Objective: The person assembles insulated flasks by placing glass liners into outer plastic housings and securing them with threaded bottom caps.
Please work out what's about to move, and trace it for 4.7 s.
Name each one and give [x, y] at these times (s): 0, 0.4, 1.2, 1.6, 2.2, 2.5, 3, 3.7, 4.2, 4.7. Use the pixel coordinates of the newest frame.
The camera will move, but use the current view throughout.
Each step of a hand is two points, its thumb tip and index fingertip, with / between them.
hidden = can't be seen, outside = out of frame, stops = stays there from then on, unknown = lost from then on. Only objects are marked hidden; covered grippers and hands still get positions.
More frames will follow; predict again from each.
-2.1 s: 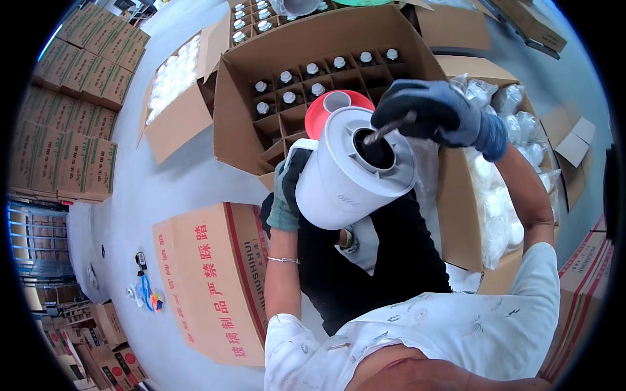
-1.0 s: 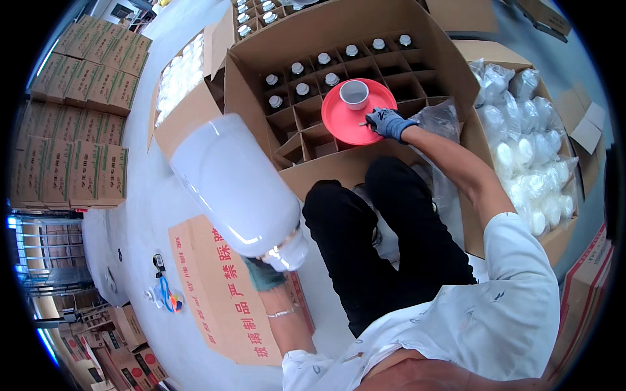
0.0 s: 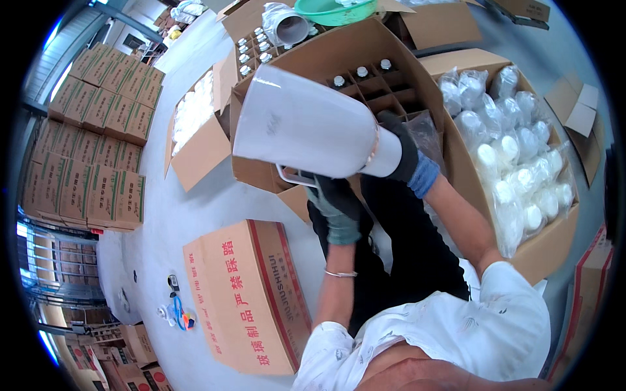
white insulated flask with handle: [308, 125] [395, 252] [398, 263] [398, 263] [398, 263] [398, 263] [398, 263] [403, 267] [439, 261] [520, 63]
white cup lid: [384, 152] [387, 193] [384, 208] [384, 208] [384, 208] [384, 208] [384, 208] [407, 221] [440, 222] [524, 39]
clear plastic bag: [506, 80] [506, 80] [506, 80] [506, 80] [485, 56] [441, 46] [388, 101] [408, 245] [437, 236] [520, 63]
left hand: [340, 174]/[323, 160] [365, 238]/[364, 217] [348, 269]/[327, 241] [313, 182]/[302, 162] [370, 121]/[362, 97] [423, 117]/[391, 65] [358, 120]/[357, 109] [369, 314]/[370, 299] [468, 334]/[480, 320] [440, 182]/[445, 156]
right hand: [362, 158]/[364, 129] [352, 140]/[353, 147] [429, 157]/[434, 152] [499, 103]/[506, 101] [500, 37]/[485, 32] outside [409, 116]/[403, 93] [437, 279]/[439, 257] [457, 257]/[457, 242] [501, 70]/[503, 69]

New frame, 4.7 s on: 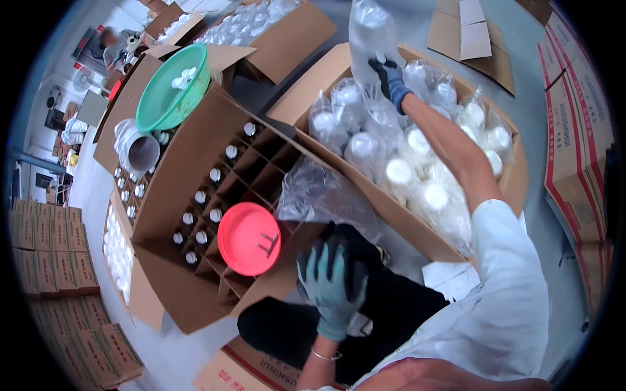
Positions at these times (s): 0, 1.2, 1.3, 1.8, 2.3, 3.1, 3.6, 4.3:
white insulated flask with handle: [375, 44] [354, 80] stops
white insulated flask housing with handle: hidden [371, 54] [363, 43] [292, 333] [368, 366] [324, 344] [314, 351] [345, 365]
white cup lid: hidden [377, 30] [364, 13] [287, 230] [349, 343] [407, 182] stops
clear plastic bag: [375, 44] [353, 78] stops
white bottom cap with black center: hidden hidden hidden hidden hidden hidden [278, 313] [318, 350]
left hand: [348, 275]/[337, 250] [327, 272]/[316, 250] [330, 279]/[318, 257] [268, 327]/[235, 309] [339, 346]/[335, 332] [323, 351]/[323, 338] [277, 361]/[261, 340] [292, 375]/[284, 357]
right hand: [357, 67]/[358, 64] [369, 54]/[371, 56] [367, 42]/[365, 40] [352, 347]/[302, 305] [354, 362]/[315, 346] [327, 323]/[299, 286] [327, 332]/[296, 305] [349, 338]/[328, 330]

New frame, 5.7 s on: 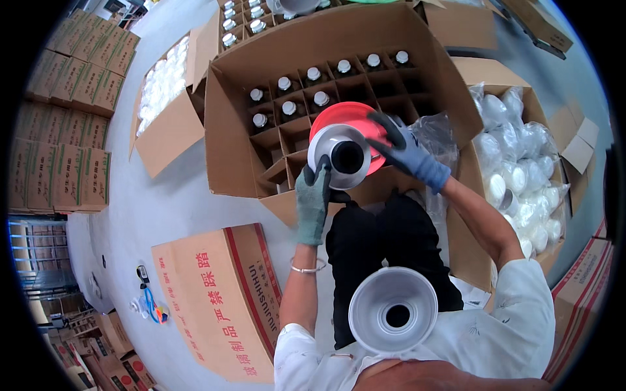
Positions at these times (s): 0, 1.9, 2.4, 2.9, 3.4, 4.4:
white insulated flask housing with handle: [393, 311] [393, 311] [393, 311] [349, 317] [353, 289] [396, 308]
white bottom cap with black center: [339, 156] hidden [367, 206] [367, 206] [354, 167] [346, 143]
silver glass liner: hidden [382, 174] [372, 275] [396, 289] [379, 238] [396, 293]
left hand: [333, 171]/[329, 158] [378, 210]/[323, 158] [360, 294]/[341, 233] [325, 314]/[300, 281] [343, 284]/[329, 267] [392, 290]/[379, 263]
right hand: [371, 150]/[365, 128] [448, 149]/[438, 133] [441, 263]/[436, 240] [403, 344]/[396, 292] [381, 334]/[392, 284] [332, 158]/[326, 150]

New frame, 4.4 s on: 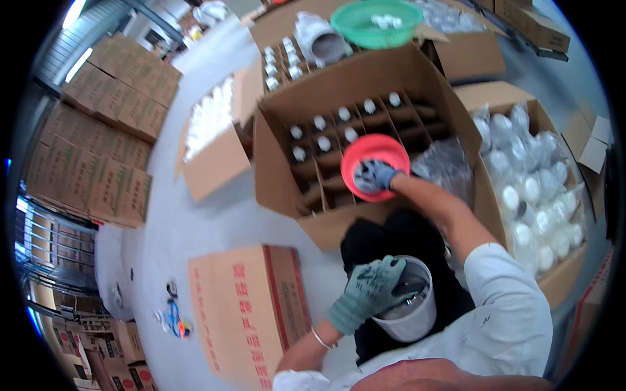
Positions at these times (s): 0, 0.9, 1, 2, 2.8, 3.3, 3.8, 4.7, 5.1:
white insulated flask housing with handle: [406, 303] [419, 312] [420, 315] [439, 308] [435, 251] [428, 260] [420, 268] [334, 274] [341, 271]
two-pronged metal key tool: [387, 193] [387, 193] [387, 193] [387, 193] [387, 193] [387, 193] [387, 193] [377, 186] [357, 227]
white bottom cap with black center: [368, 178] [419, 290] [421, 291] [472, 283] [471, 256] [469, 237] [447, 224] [338, 247] [349, 245]
left hand: [402, 288]/[390, 264] [407, 324]/[421, 286] [407, 328]/[423, 288] [415, 308]/[422, 291] [410, 268]/[424, 249] [384, 262]/[389, 242] [379, 263]/[385, 250] [289, 273]/[301, 266] [289, 265]/[305, 259]
right hand: [354, 190]/[350, 184] [420, 263]/[406, 242] [412, 272]/[400, 252] [468, 272]/[452, 256] [465, 239]/[452, 208] [474, 254]/[450, 218] [469, 268]/[435, 212] [379, 188]/[370, 183] [359, 216]/[345, 198]

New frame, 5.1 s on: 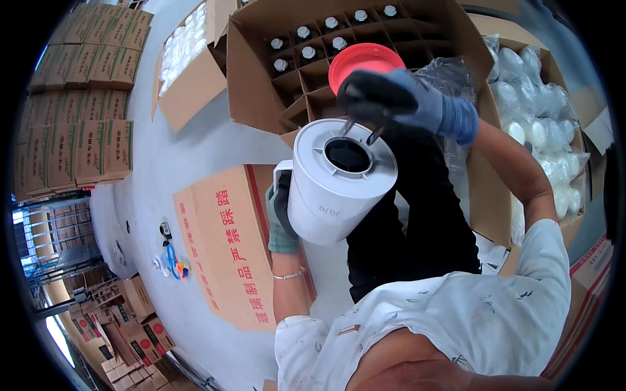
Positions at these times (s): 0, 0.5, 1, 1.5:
white insulated flask housing with handle: [337, 186] [347, 190] [324, 174] [309, 177]
two-pronged metal key tool: [362, 127] [384, 128] [413, 77] [407, 85]
white bottom cap with black center: [346, 155] [370, 151] hidden hidden
left hand: [278, 178]/[296, 171] [285, 206]/[287, 190] [291, 204]/[288, 185] [314, 220]/[314, 202]
right hand: [363, 116]/[346, 93] [365, 133]/[362, 118] [388, 70]/[386, 75] [528, 146]/[542, 148]

